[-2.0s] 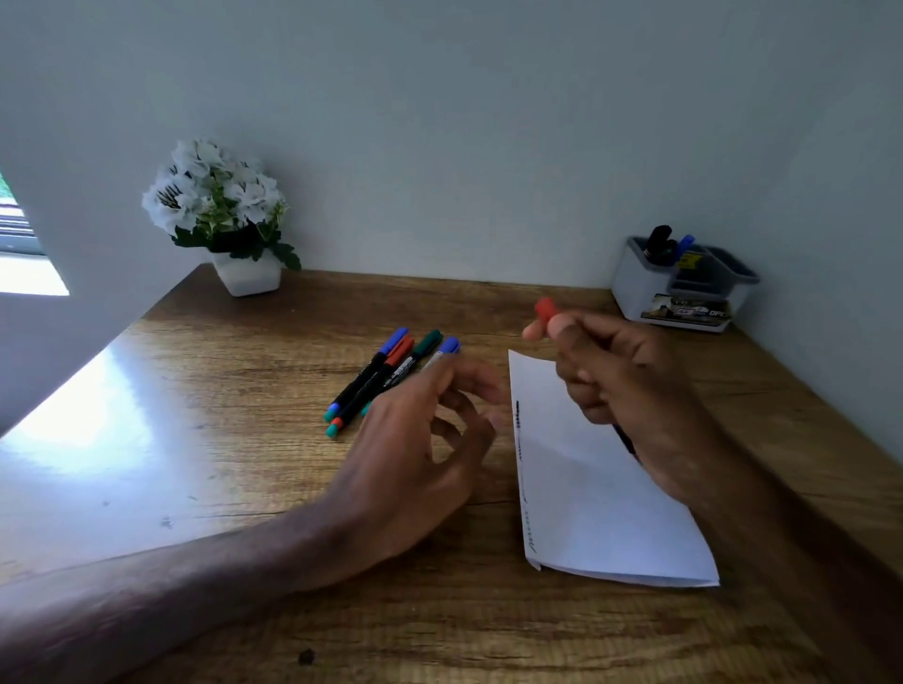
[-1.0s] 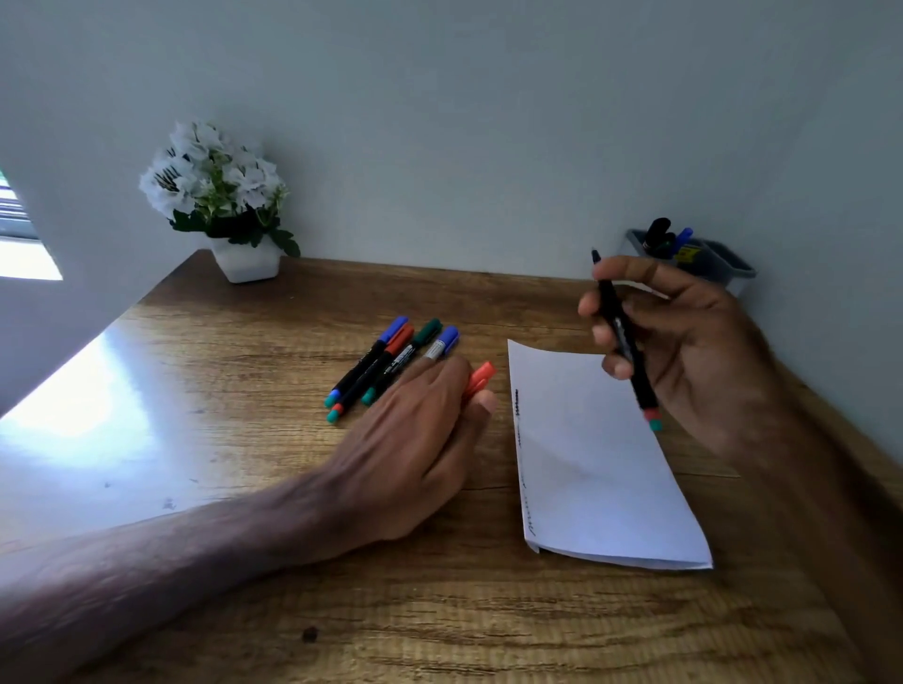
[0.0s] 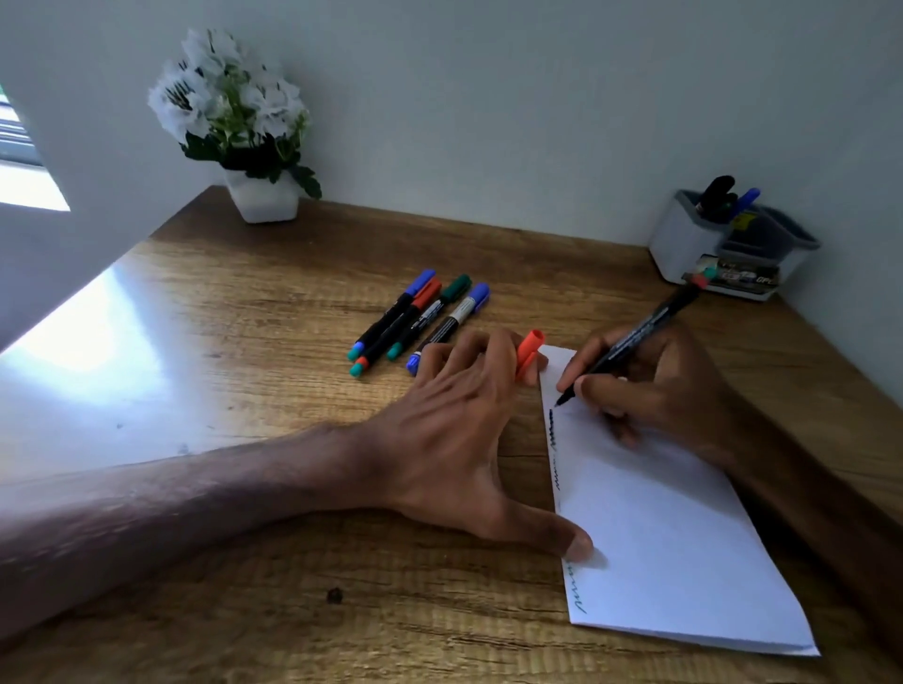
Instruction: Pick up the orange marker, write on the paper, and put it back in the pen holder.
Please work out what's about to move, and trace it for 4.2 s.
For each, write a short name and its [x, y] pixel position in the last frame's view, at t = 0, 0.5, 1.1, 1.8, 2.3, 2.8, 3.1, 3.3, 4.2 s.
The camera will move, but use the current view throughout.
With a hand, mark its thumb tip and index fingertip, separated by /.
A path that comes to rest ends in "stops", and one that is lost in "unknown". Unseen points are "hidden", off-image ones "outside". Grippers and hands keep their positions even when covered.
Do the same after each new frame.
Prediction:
orange marker with black barrel: [636, 337] [633, 334] [631, 334] [631, 329] [673, 302] [685, 288] [667, 283] [680, 276] [629, 311]
orange marker cap: [529, 347] [527, 349] [527, 351] [528, 352] [530, 350] [532, 327] [527, 337] [528, 339] [540, 351]
left hand: [582, 550]/[546, 373] [583, 550]/[543, 374] [583, 550]/[540, 383] [579, 549]/[526, 394] [585, 547]/[536, 388] [522, 334]/[528, 369] [526, 353]/[541, 354] [524, 355]/[542, 352] [538, 362]/[549, 373]
right hand: [577, 380]/[567, 386] [567, 384]/[562, 388] [565, 376]/[557, 381] [565, 363]/[559, 368] [598, 326]/[585, 327] [624, 291]/[605, 296] [624, 282]/[606, 280] [657, 262]/[635, 270] [593, 312]/[583, 316]

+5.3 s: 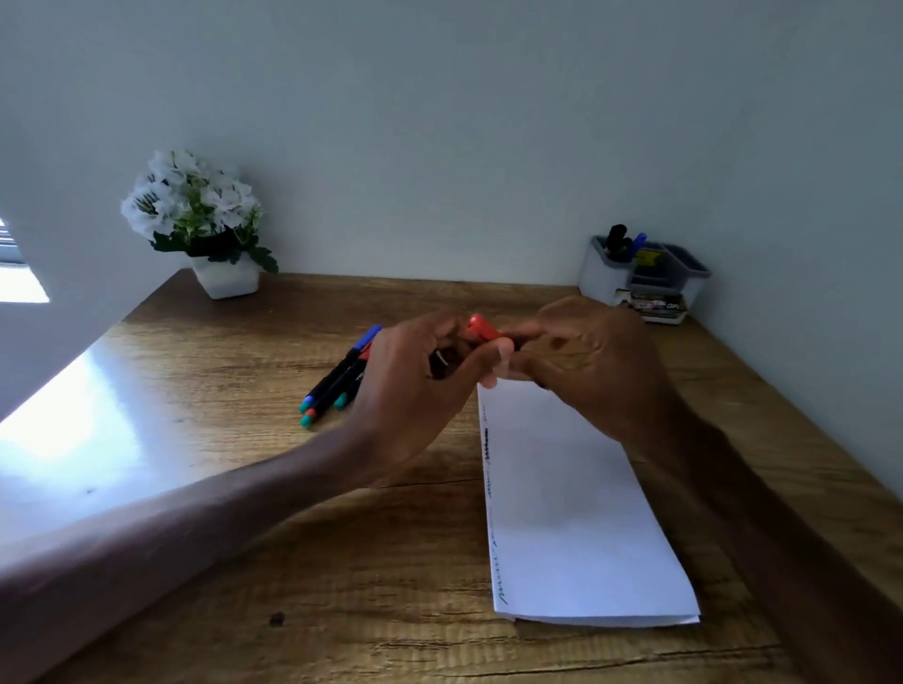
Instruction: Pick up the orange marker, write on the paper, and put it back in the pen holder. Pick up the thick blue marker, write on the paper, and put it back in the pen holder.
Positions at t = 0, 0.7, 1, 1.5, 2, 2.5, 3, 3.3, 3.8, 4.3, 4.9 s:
orange marker with black barrel: [516, 343] [756, 209] [729, 244] [694, 263] [690, 267] stops
orange marker cap: [483, 329] [799, 182] [749, 229] [711, 249] stops
thick blue permanent marker: [391, 370] [391, 370] [391, 370] [391, 370] [391, 370] [406, 368] [421, 367] [438, 345] [523, 326] [516, 344] [501, 367]
blue marker cap: [419, 343] [419, 343] [419, 343] [419, 343] [419, 343] [431, 348] [443, 354] [459, 306] [522, 266] [485, 334] [472, 355]
left hand: [508, 344]/[501, 350] [524, 378]/[531, 366] [524, 381]/[532, 373] [522, 382]/[531, 377] [522, 378]/[531, 369] [436, 372]/[437, 343] [437, 355]/[415, 359] [453, 334]/[446, 344] [461, 342]/[464, 346] [465, 365]/[464, 318] [450, 378]/[466, 322]
right hand: [499, 354]/[491, 323] [800, 184]/[806, 164] [762, 225]/[754, 210] [720, 251]/[723, 226] [695, 250]/[669, 228] [499, 351]/[481, 361] [493, 357]/[472, 368] [483, 332]/[470, 338] [521, 284]/[488, 293] [481, 342]/[477, 345] [457, 364]/[449, 361]

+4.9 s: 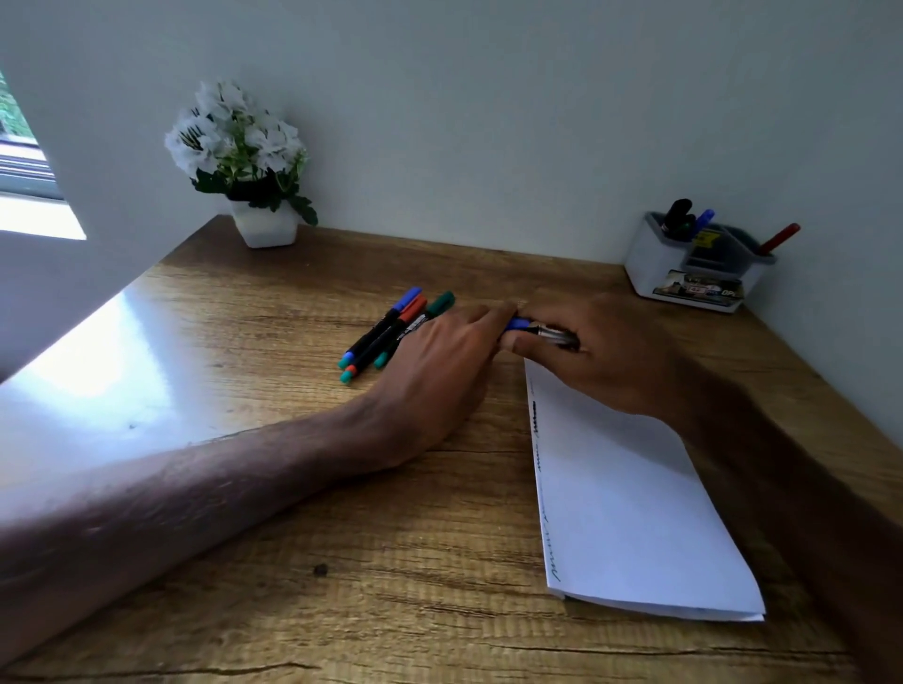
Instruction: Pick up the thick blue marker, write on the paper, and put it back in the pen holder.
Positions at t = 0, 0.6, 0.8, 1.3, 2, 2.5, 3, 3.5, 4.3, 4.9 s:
thick blue permanent marker: [559, 337] [672, 261] [678, 311] [620, 399] [640, 416] [637, 418] [632, 412] [629, 406] [643, 386] [656, 364]
folded white paper: [628, 479] [628, 479] [621, 458] [571, 385] [577, 399] [577, 399] [577, 399] [577, 399] [577, 399] [597, 432]
left hand: [497, 346]/[518, 289] [554, 419]/[539, 355] [549, 426]/[518, 355] [525, 376]/[506, 333] [549, 433]/[520, 352] [543, 431]/[510, 353] [546, 434]/[520, 349] [543, 420]/[514, 342] [544, 417]/[517, 346] [534, 368]/[535, 350]
right hand: [509, 330]/[498, 328] [641, 277]/[609, 266] [621, 305]/[601, 312] [571, 427]/[546, 404] [578, 445]/[576, 451] [576, 448]/[573, 455] [571, 438]/[570, 447] [570, 430]/[567, 441] [572, 408]/[585, 420] [604, 364]/[584, 359]

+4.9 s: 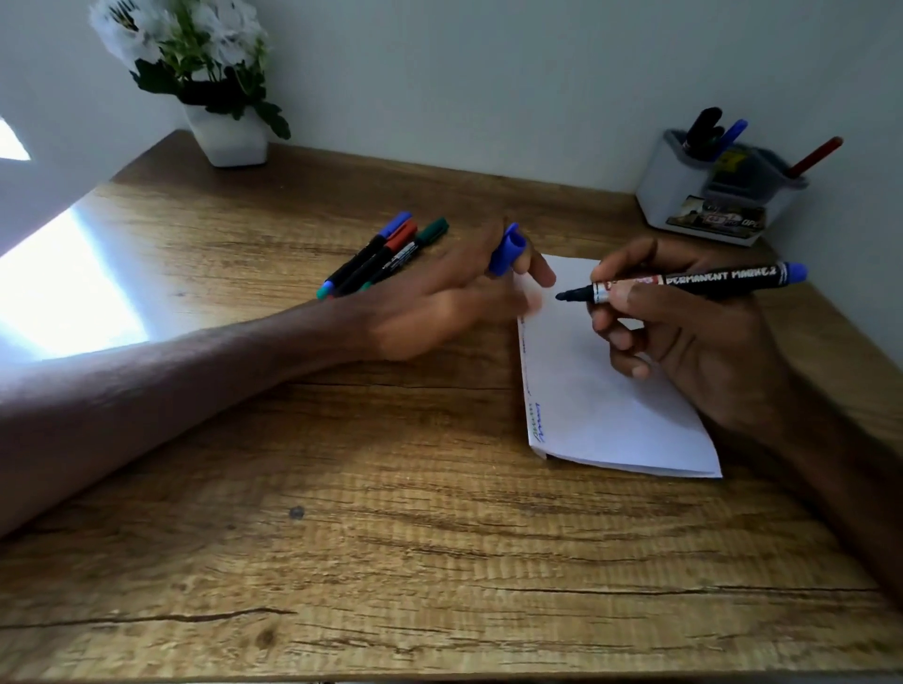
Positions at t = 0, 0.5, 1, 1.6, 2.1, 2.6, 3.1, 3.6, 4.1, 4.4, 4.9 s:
thick blue permanent marker: [681, 285] [682, 263] [672, 269] [623, 284] [603, 244] [642, 242] outside [858, 120] [807, 162] [792, 167] [792, 167]
blue marker cap: [508, 250] [521, 259] [532, 272] [527, 290] [525, 246] [588, 213] outside outside [835, 147] [811, 158] [811, 158]
left hand: [537, 296]/[538, 278] [521, 277]/[542, 269] [527, 289]/[553, 256] [547, 314]/[550, 324] [538, 274]/[548, 252] [543, 275]/[551, 223] [541, 295]/[559, 245] [529, 296]/[548, 254] [529, 299]/[551, 266] [531, 297]/[551, 266] [516, 287]/[536, 268]
right hand: [617, 290]/[595, 284] [633, 268]/[604, 255] [620, 273]/[600, 268] [580, 303]/[571, 290] [622, 247]/[624, 229] [608, 252]/[606, 223] outside [871, 115]/outside [827, 163]/[830, 138] [801, 166]/[837, 133] [603, 163]/[610, 161]

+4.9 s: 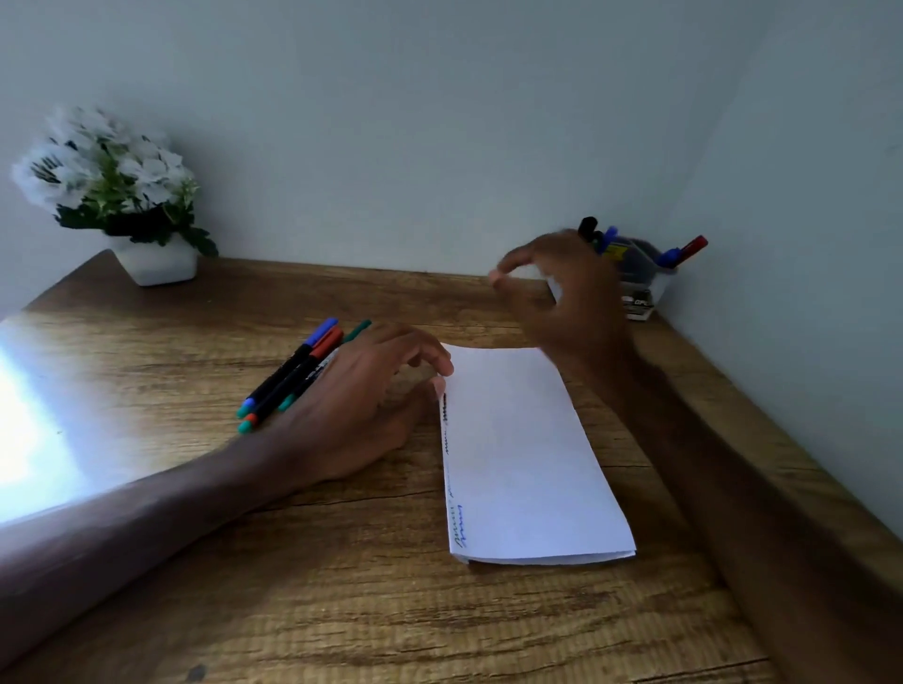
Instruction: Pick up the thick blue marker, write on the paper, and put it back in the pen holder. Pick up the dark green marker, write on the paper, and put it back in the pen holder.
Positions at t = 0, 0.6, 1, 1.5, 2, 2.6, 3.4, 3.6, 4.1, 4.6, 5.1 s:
dark green marker: [323, 365] [344, 353] [357, 344] [369, 325] [451, 303] [459, 335] [548, 222] [537, 296] [528, 423] [532, 411] [528, 418]
dark green marker cap: [357, 330] [357, 330] [374, 335] [390, 314] [471, 237] [457, 297] [440, 372] [440, 393] [431, 382] stops
folded white paper: [522, 451] [522, 451] [522, 451] [522, 451] [522, 451] [522, 451] [522, 451] [517, 455] [503, 440] stops
left hand: [433, 387]/[450, 368] [352, 345]/[301, 312] [345, 341]/[317, 330] [346, 348]/[332, 336] [425, 338]/[419, 305] [406, 352]/[428, 291] [459, 420]/[459, 368] [459, 439]/[461, 382] [447, 419]/[446, 369] stops
right hand: [497, 274]/[505, 270] [421, 354]/[427, 361] [418, 359]/[422, 365] [422, 354]/[424, 357] [453, 268]/[425, 275] [420, 329]/[404, 325] [520, 264]/[501, 234] [488, 277]/[474, 298] [477, 474]/[462, 453] [465, 461]/[472, 461] [461, 467]/[469, 472]

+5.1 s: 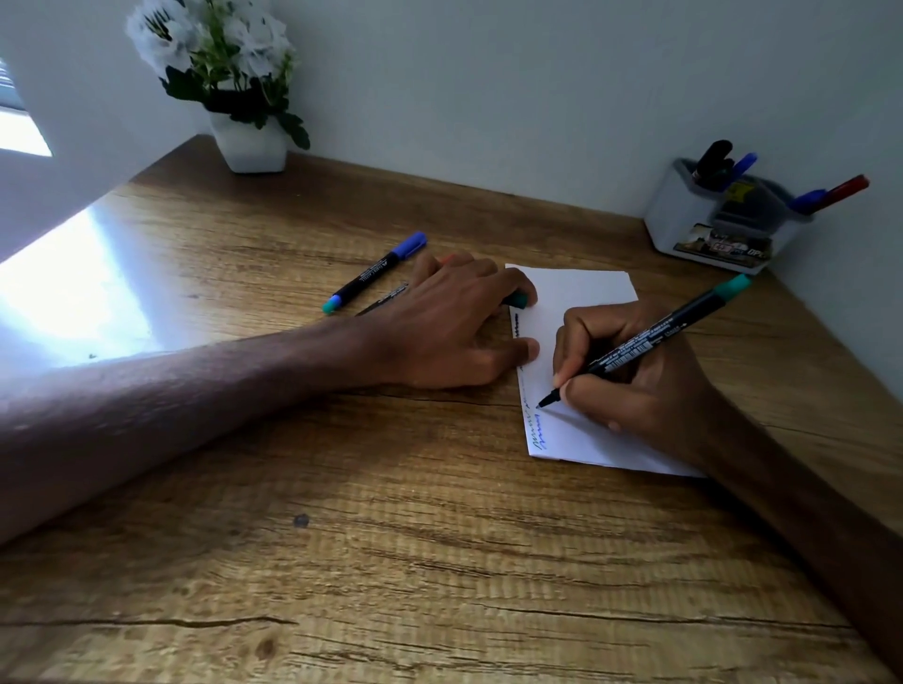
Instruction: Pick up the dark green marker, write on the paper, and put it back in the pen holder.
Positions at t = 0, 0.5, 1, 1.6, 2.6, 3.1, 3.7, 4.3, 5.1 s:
dark green marker: [645, 341] [642, 338] [639, 335] [639, 329] [695, 281] [706, 282] [655, 275] [616, 251] [785, 144]
dark green marker cap: [516, 299] [516, 298] [515, 300] [516, 299] [539, 267] [550, 277] [561, 278] [539, 249] [819, 73]
left hand: [535, 342]/[533, 295] [536, 341]/[534, 295] [534, 344]/[534, 294] [535, 344]/[535, 294] [523, 274]/[544, 275] [523, 283]/[559, 264] [558, 282]/[567, 260] [550, 254]/[552, 238] [553, 293]/[565, 266]
right hand: [558, 384]/[563, 392] [554, 378]/[558, 385] [549, 376]/[555, 381] [550, 366]/[556, 373] [645, 268]/[620, 262] [638, 268]/[625, 266] [615, 287]/[621, 261] [649, 256]/[649, 235] [762, 182]/[802, 136]

